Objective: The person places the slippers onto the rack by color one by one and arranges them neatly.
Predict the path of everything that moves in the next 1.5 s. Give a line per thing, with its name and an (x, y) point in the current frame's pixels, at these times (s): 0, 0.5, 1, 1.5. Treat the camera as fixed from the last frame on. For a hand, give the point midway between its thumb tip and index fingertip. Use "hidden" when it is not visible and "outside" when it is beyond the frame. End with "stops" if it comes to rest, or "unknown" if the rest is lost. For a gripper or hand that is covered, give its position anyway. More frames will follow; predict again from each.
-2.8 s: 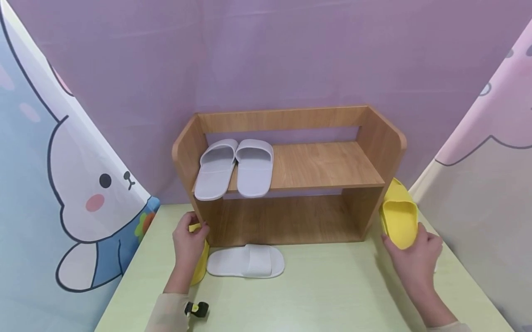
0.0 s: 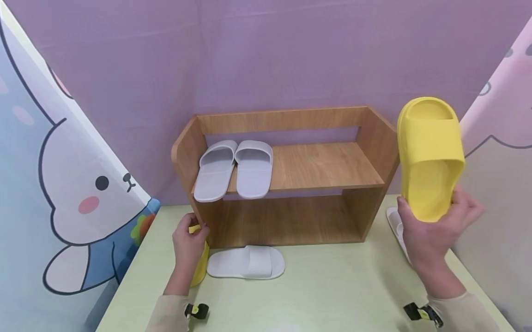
yellow slipper: (431, 160) (403, 160) (387, 159) hidden
right hand: (423, 188) (405, 188) (393, 186) unknown

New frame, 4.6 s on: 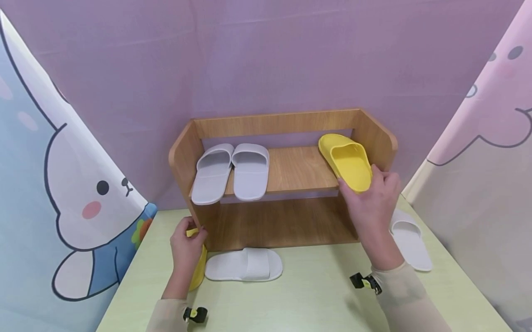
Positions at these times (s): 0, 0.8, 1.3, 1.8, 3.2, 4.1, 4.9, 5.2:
right hand: (356, 172) (353, 175) (352, 174) (352, 172) (378, 201) (372, 206) (366, 207) (366, 207)

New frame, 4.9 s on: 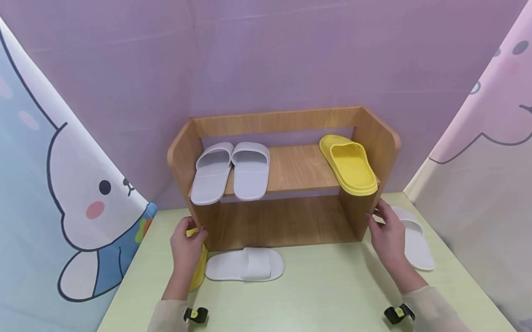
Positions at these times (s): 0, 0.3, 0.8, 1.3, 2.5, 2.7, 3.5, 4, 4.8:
yellow slipper: (198, 259) (198, 259) (198, 259) (198, 259) (198, 259) (195, 252) (195, 251) (193, 245) (186, 237)
left hand: (200, 224) (200, 224) (200, 224) (198, 226) (190, 255) (190, 257) (190, 260) (186, 259) (180, 253)

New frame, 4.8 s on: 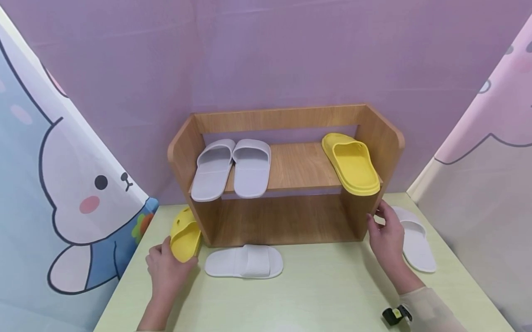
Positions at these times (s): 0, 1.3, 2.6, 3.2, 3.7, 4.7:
yellow slipper: (185, 234) (174, 218) (158, 202) (145, 196) (147, 195) (198, 187)
left hand: (180, 250) (169, 236) (157, 224) (146, 222) (149, 223) (190, 215)

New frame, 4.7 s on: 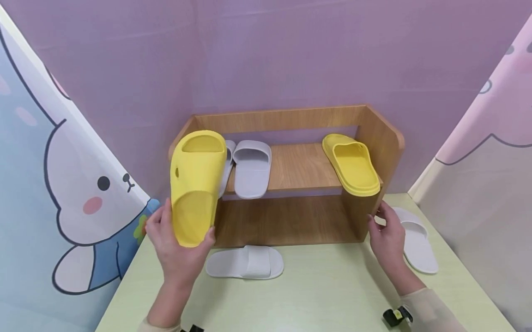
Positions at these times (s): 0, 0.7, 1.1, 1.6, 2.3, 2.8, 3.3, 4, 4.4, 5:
yellow slipper: (197, 187) (247, 181) (266, 175) (279, 168) (296, 160) (299, 159) (299, 160) (301, 161) (302, 163) (305, 164)
left hand: (191, 215) (229, 206) (248, 198) (261, 187) (284, 173) (289, 170) (292, 171) (294, 180) (297, 185) (307, 185)

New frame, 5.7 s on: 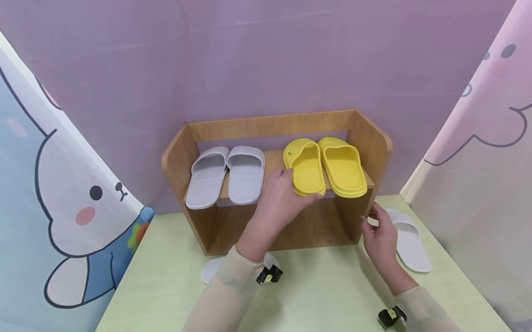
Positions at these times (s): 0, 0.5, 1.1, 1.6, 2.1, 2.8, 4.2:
left hand: (309, 186) (313, 185) (312, 186) (305, 189) (291, 207) (275, 229) (226, 268)

